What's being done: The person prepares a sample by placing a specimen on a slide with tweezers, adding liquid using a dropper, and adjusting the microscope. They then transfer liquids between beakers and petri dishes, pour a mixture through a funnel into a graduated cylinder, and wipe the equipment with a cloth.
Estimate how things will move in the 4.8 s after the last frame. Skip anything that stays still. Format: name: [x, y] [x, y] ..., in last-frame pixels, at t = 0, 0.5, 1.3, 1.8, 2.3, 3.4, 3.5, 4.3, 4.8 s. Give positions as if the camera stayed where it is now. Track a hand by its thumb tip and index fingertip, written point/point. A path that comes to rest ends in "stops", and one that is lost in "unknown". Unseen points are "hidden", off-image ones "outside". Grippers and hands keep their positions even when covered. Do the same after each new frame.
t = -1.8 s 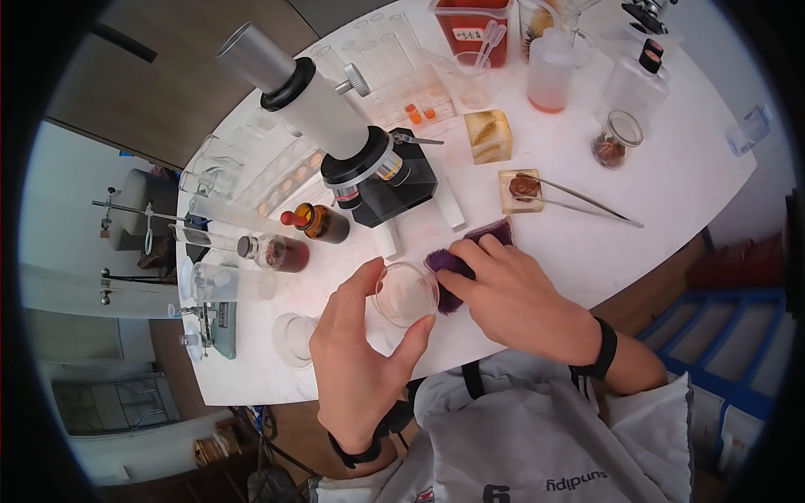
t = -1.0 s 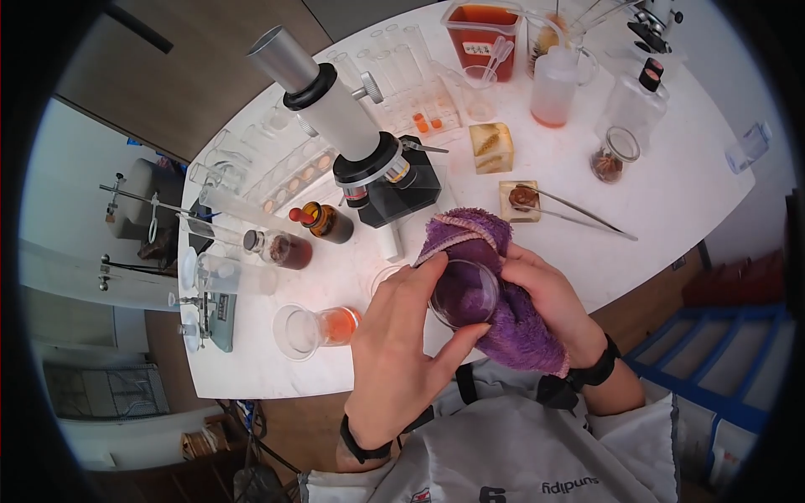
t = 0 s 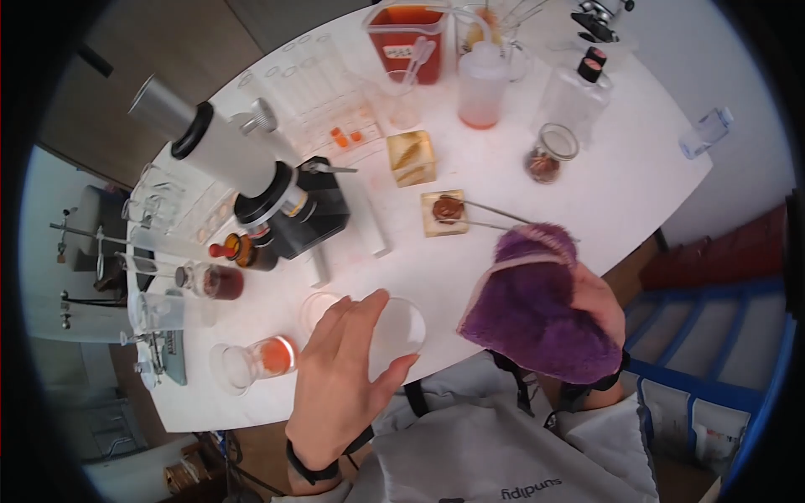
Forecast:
small clear petri dish: [395, 327] [396, 297] [392, 288] [392, 288] [386, 277] stops
purple cloth: [538, 306] [667, 180] [629, 155] stops
glass microscope slide: hidden hidden hidden hidden hidden [307, 241] [308, 242] [331, 343] hidden
left hand: [403, 358]/[383, 295] [404, 323]/[384, 269] [364, 333]/[317, 282] [346, 339]/[296, 288] [347, 334]/[297, 284] [302, 252]/[327, 255] [303, 259]/[325, 264] [325, 352]/[339, 356] [337, 365]/[347, 370]
right hand: [575, 293]/[540, 249] [681, 154]/[681, 133] [620, 180]/[631, 135] [409, 325]/[395, 270] [392, 300]/[386, 248] [347, 194]/[362, 211] [357, 192]/[371, 209] [411, 260]/[426, 266] [351, 299]/[365, 297]

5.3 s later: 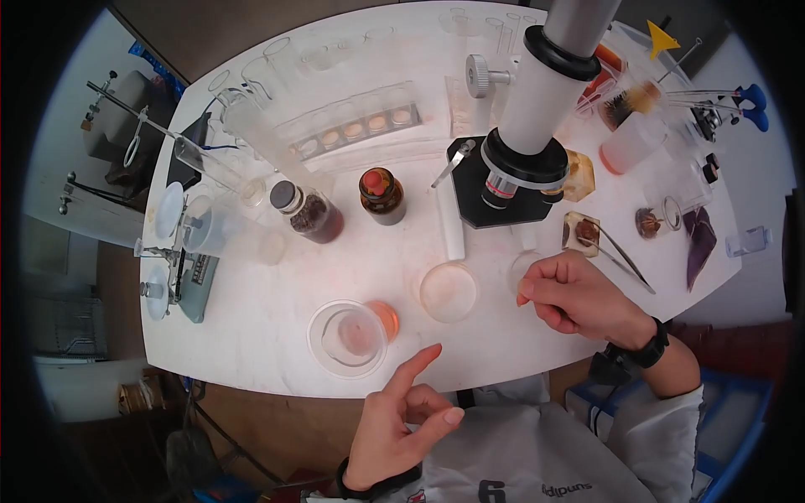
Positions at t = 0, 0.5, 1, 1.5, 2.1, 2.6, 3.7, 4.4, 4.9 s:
translucent plastic funnel: [348, 337] [348, 337] [348, 337] [348, 337] [348, 337] [247, 348] [217, 93] [164, 83] hidden
translucent graduated cylinder: [270, 147] [270, 147] [270, 147] [270, 147] [270, 147] [270, 147] [270, 147] [242, 136] [118, 195]
left hand: [452, 409]/[443, 358] [410, 433]/[420, 397] [407, 438]/[416, 404] [409, 430]/[406, 417] [375, 383]/[279, 295] [289, 388]/[180, 293] [260, 124]/[198, 79] [217, 109]/[168, 76] unknown
right hand: [518, 290]/[518, 311] [489, 278]/[483, 293] [495, 279]/[485, 291] [514, 302]/[507, 320] [544, 320]/[537, 319] [597, 346]/[578, 215] [633, 302]/[607, 170] [617, 312]/[592, 186] [615, 309]/[590, 189]

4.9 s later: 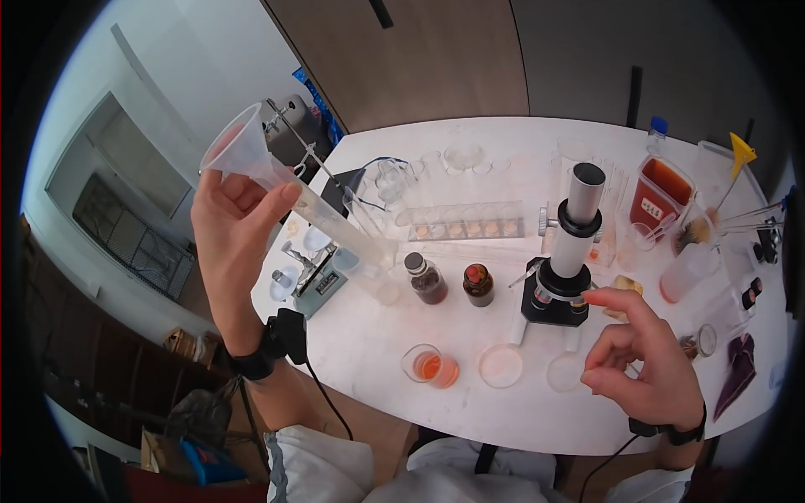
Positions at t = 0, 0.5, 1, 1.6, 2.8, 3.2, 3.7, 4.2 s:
translucent plastic funnel: [244, 148] [328, 257] [354, 279] [347, 286] stops
small glass beaker: [430, 366] [430, 366] [430, 366] [430, 366] [418, 367] [406, 373] [258, 319] [276, 294]
translucent graduated cylinder: [335, 225] [380, 307] [397, 318] [390, 320] stops
left hand: [298, 185]/[252, 134] [369, 298]/[330, 236] [389, 316]/[359, 255] [400, 374]/[349, 330] [439, 381]/[412, 352] [427, 384]/[401, 361] [283, 346]/[240, 311] [281, 325]/[257, 273]
right hand: [584, 382]/[588, 302] [583, 382]/[587, 305] [588, 372]/[589, 298] [591, 371]/[587, 299] [580, 385]/[574, 321] [570, 394]/[561, 344] [559, 402]/[551, 356] [556, 399]/[548, 356]

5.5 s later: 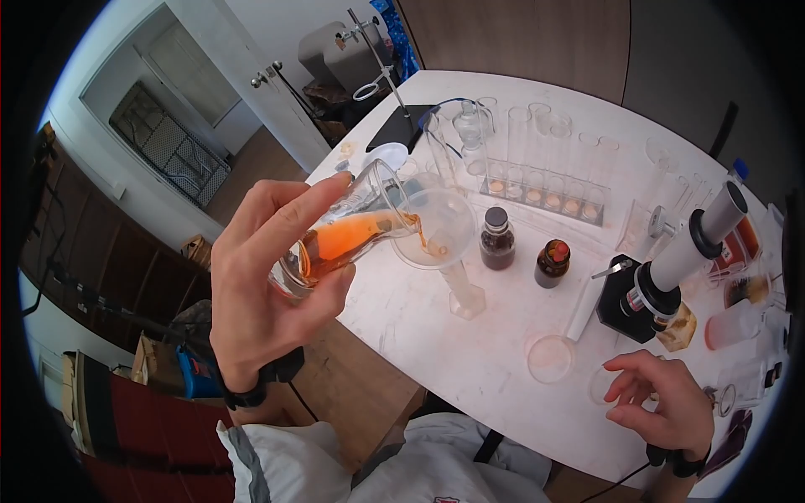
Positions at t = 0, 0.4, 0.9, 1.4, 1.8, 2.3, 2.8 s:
small glass beaker: [342, 231] [344, 231] [348, 231] [354, 231] stops
left hand: [329, 274]/[345, 182] [332, 273]/[346, 180] [334, 274]/[353, 181] [339, 273]/[358, 183] [340, 272]/[361, 185] stops

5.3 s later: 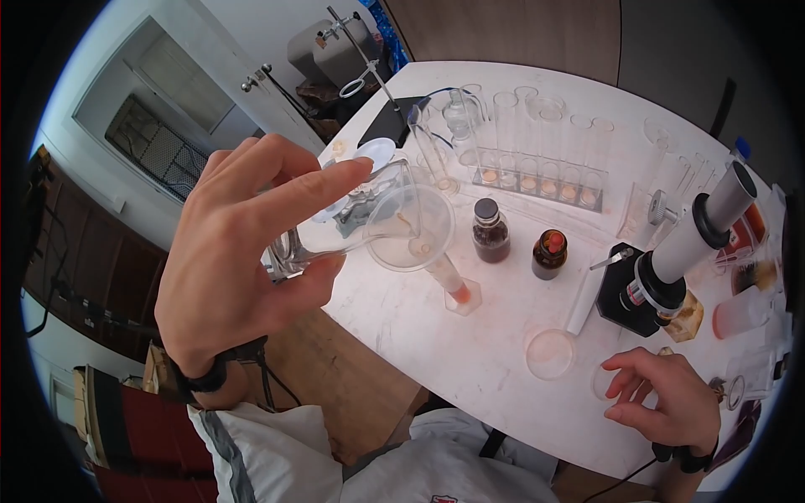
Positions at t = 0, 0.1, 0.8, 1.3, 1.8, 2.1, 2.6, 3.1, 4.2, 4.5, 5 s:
translucent plastic funnel: [410, 228] [410, 228] [410, 228] [410, 228] [410, 228] [410, 228] [410, 228] [410, 228] [404, 215] [334, 32] [454, 29]
small glass beaker: [337, 224] [338, 223] [240, 166] [420, 364] [503, 309] [508, 299] stops
translucent graduated cylinder: [449, 278] [449, 278] [449, 278] [449, 278] [449, 278] [449, 278] [449, 278] [449, 278] [427, 276] [438, 267] [441, 267]
left hand: [304, 279]/[346, 173] [303, 278]/[346, 173] [264, 271]/[198, 113] [427, 426]/[430, 330] [512, 333]/[505, 285] [518, 324]/[507, 279] [497, 339]/[483, 294] [380, 284]/[393, 271] [447, 284]/[444, 259] [449, 284]/[445, 254] [446, 297]/[441, 257]
right hand: [605, 420]/[612, 372] [605, 420]/[612, 372] [605, 420]/[610, 373] [605, 422]/[611, 377] [606, 423]/[611, 379] [605, 424]/[611, 381] [598, 426]/[604, 382] [603, 404]/[603, 400] [377, 263]/[388, 144] [251, 73]/outside [425, 31]/outside

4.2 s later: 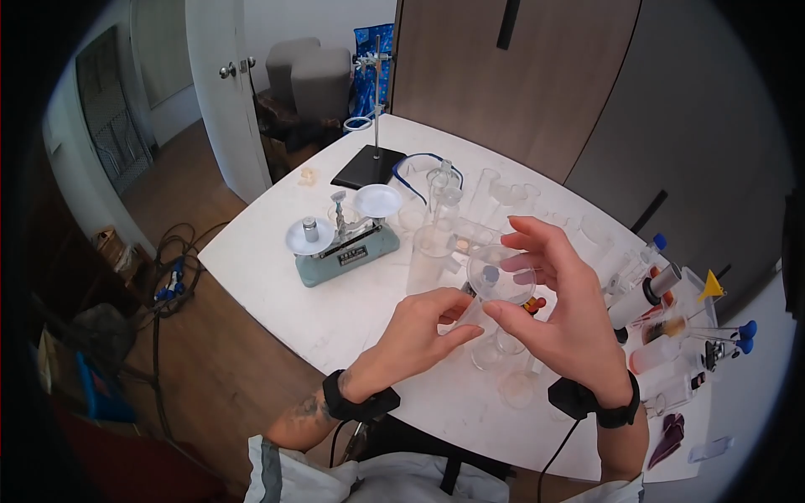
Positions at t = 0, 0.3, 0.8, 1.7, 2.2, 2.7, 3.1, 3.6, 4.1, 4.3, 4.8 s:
translucent plastic funnel: [501, 273] [593, 164] [519, 131] [492, 164] [491, 161] [509, 117] [535, 66] [472, 124] [415, 312] [422, 336] [423, 344]
glass test tube: [479, 201] [479, 201] [479, 201] [479, 201] [474, 207] [485, 176] [499, 142] [417, 245] [387, 336] [387, 360] [383, 370]
left hand: [478, 330]/[469, 310] [475, 331]/[470, 306] [468, 341]/[464, 308] [462, 346]/[456, 314] [459, 346]/[451, 314] [451, 340]/[443, 305] [435, 324]/[424, 284] [409, 295]/[391, 246] [420, 369]/[419, 334] [423, 378]/[419, 346] [421, 380]/[420, 350]
right hand: [492, 307]/[517, 220] [601, 176]/[628, 100] [510, 127]/[534, 107] [485, 188]/[510, 140] [487, 180]/[509, 138] [505, 139]/[529, 94] [538, 88]/[561, 44] [485, 177]/[489, 89] [432, 364]/[432, 238] [447, 397]/[459, 252] [472, 334]/[489, 301]

